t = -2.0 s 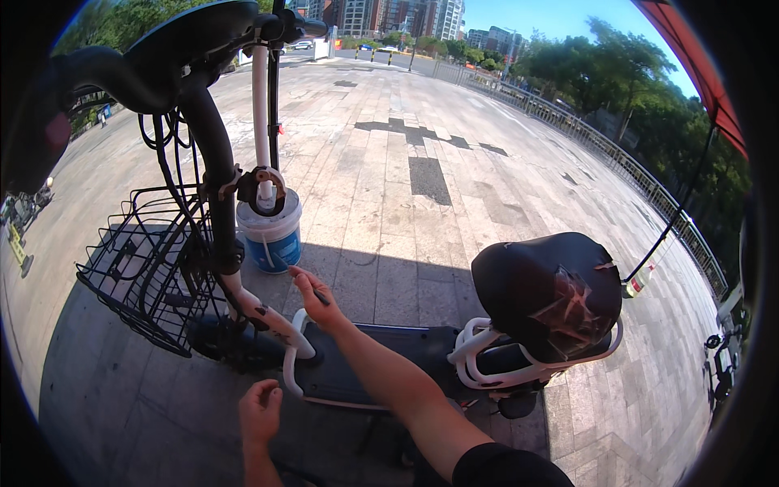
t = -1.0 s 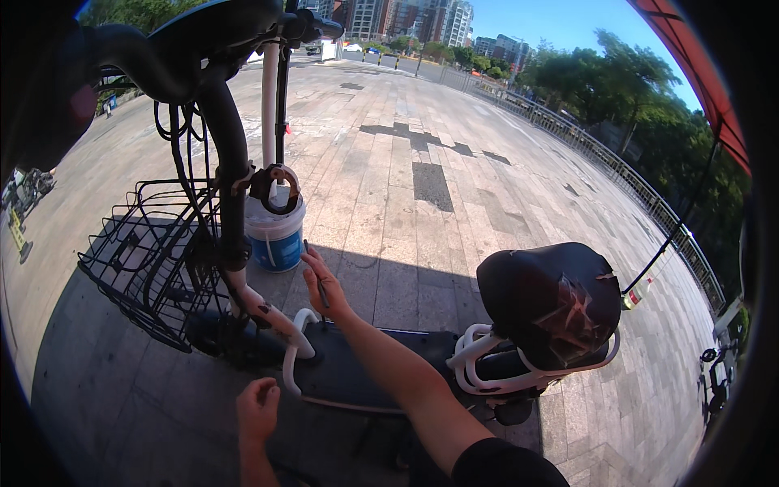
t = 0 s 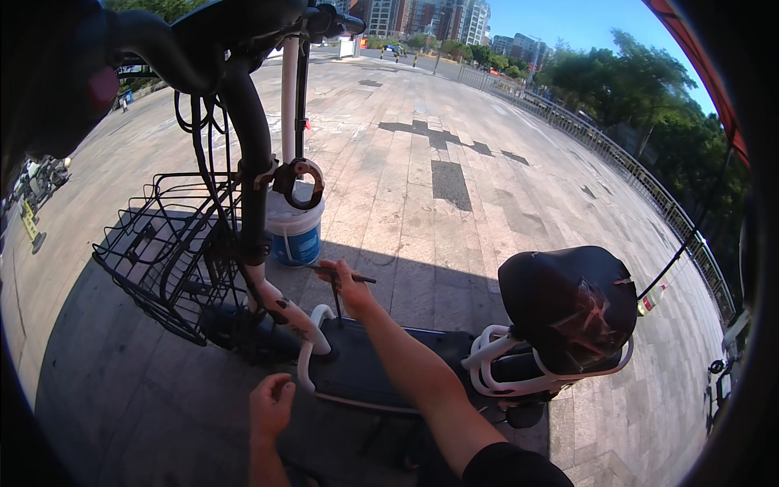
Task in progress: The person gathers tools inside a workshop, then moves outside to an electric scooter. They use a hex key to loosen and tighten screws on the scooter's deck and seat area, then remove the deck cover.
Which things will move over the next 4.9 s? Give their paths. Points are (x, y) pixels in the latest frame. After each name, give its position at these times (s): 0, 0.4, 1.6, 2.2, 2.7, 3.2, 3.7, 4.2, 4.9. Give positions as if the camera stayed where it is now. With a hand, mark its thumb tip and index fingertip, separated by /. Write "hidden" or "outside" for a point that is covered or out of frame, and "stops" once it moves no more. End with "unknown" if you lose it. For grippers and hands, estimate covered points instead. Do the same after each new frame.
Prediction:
black T-handle hex wrench: (335, 282) (367, 285) (340, 281) (362, 439) outside hidden hidden hidden hidden
left hand: (291, 384)/(288, 377) (287, 386)/(284, 379) (288, 388)/(286, 381) (259, 389)/(258, 382) (253, 400)/(252, 394) (317, 390)/(316, 386) (333, 392)/(333, 396) (326, 396)/(325, 395) (287, 437)/(283, 424)
right hand: (337, 262)/(321, 269) (351, 278)/(361, 275) (348, 274)/(336, 271) (365, 418)/(376, 418) (368, 483)/outside (443, 409)/(443, 402) (468, 398)/(474, 392) (427, 436)/(423, 435) outside

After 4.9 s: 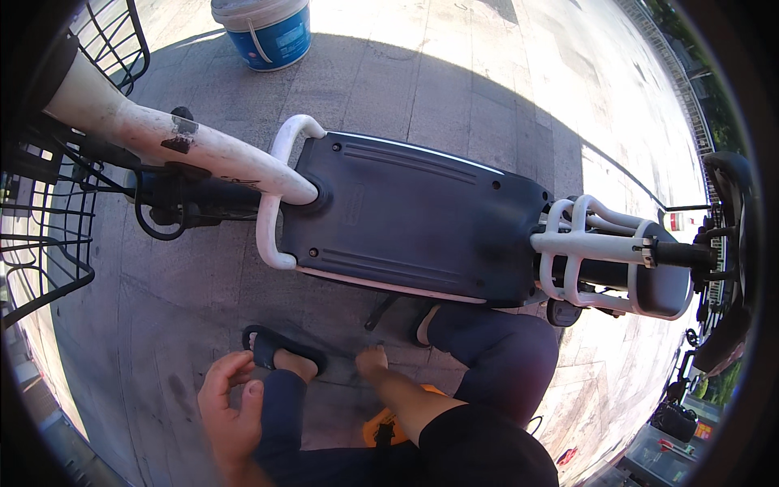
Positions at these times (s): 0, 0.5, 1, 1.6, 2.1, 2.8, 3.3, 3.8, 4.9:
black T-handle hex wrench: hidden (336, 370) (351, 356) (358, 376) (428, 426) (608, 130) (593, 150) (574, 156) (545, 112)
left hand: (254, 382)/(246, 358) (276, 349)/(265, 327) (242, 389)/(228, 366) (279, 385)/(265, 361) (259, 341)/(248, 318) (247, 337)/(239, 316) (249, 339)/(243, 316) (255, 339)/(248, 317) (278, 331)/(268, 308)
right hand: (359, 365)/(361, 360) (353, 374)/(347, 374) (355, 371)/(364, 360) (352, 375)/(352, 370) (430, 427)/(403, 429) (594, 111)/(599, 130) (593, 117)/(585, 115) (575, 132)/(578, 126) (563, 93)/(548, 87)

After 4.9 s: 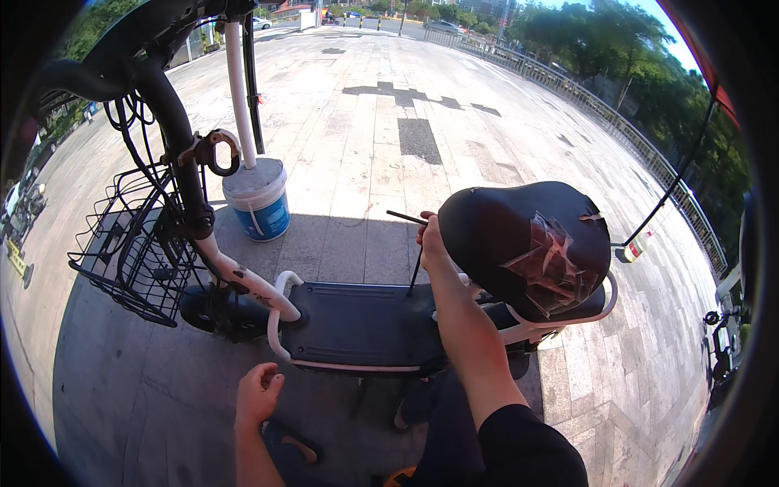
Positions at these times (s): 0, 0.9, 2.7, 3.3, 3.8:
black T-handle hex wrench: (421, 237) (405, 239) (401, 241) (411, 229) (409, 247)
left hand: (280, 377)/(274, 367) (400, 249)/(398, 230) (254, 361)/(263, 353) (254, 369)/(257, 363) (251, 368)/(255, 362)
right hand: (430, 220)/(421, 221) (421, 231)/(413, 229) (375, 244)/(383, 243) (408, 236)/(399, 232) (424, 215)/(410, 216)

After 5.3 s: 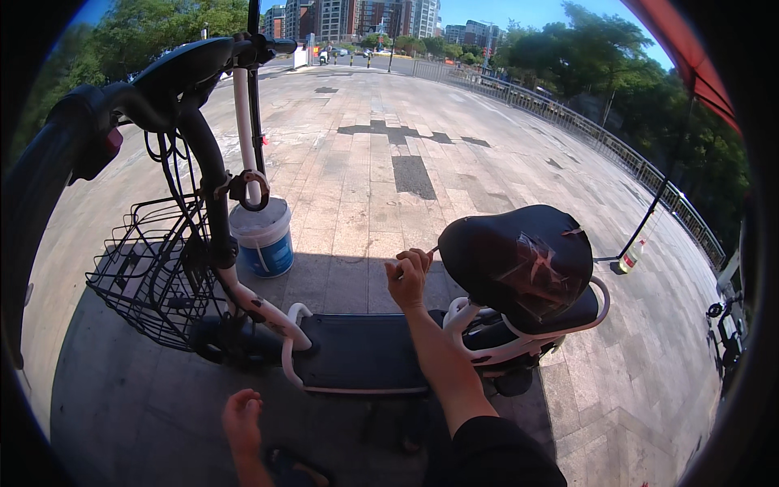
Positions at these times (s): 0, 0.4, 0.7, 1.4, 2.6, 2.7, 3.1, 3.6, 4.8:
black T-handle hex wrench: (416, 264) (426, 263) (411, 268) (426, 268) (422, 282) (415, 263) (410, 263) (417, 272) (427, 301)
left hand: (253, 400)/(250, 392) (272, 400)/(268, 390) (272, 398)/(266, 387) (262, 404)/(255, 392) (280, 397)/(274, 388) (279, 397)/(273, 388) (270, 399)/(264, 390) (264, 402)/(259, 391) (256, 396)/(252, 387)
right hand: (389, 263)/(397, 268) (438, 257)/(434, 255) (430, 241)/(419, 248) (401, 245)/(405, 244) (410, 276)/(412, 275) (400, 271)/(401, 270) (436, 254)/(416, 256) (403, 243)/(399, 252) (439, 272)/(446, 269)

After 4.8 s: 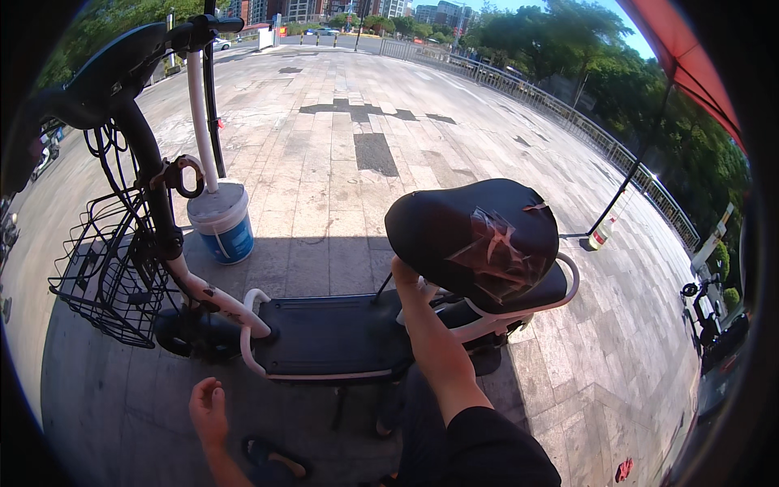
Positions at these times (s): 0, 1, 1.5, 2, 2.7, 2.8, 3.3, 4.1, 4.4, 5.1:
black T-handle hex wrench: (387, 280) (366, 258) (369, 263) (360, 254) (355, 249) (354, 247) (372, 267) hidden hidden (346, 263)
left hand: (217, 389)/(213, 380) (220, 384)/(216, 376) (206, 388)/(205, 380) (199, 390)/(196, 381) (213, 379)/(211, 372) unknown
right hand: (398, 250)/(406, 246) (377, 229)/(361, 237) (356, 231)/(359, 236) (348, 248)/(356, 249) (369, 227)/(358, 233) (363, 227)/(355, 235) (358, 223)/(358, 229) (329, 259)/(334, 245) (328, 257)/(332, 247) (361, 246)/(361, 239)

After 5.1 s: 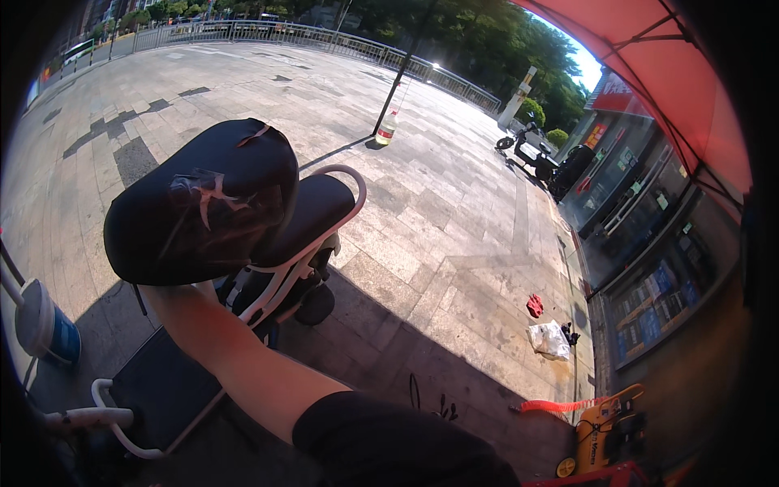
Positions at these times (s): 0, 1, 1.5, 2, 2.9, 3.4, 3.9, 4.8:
black T-handle hex wrench: (139, 298) (161, 304) (133, 308) (118, 298) (142, 306) (125, 294) (145, 273) (109, 310)
left hand: outside/(154, 485) outside/(144, 482) (143, 486)/(140, 477) outside outside/(140, 479) (144, 475)/(138, 467) (146, 483)/(139, 475) (144, 486)/(138, 479)
right hand: (140, 272)/(137, 266) (126, 295)/(127, 290) (133, 278)/(134, 275) (121, 297)/(121, 293) (115, 308)/(120, 316) (129, 316)/(126, 321) (132, 240)/(127, 242) (119, 320)/(115, 325)

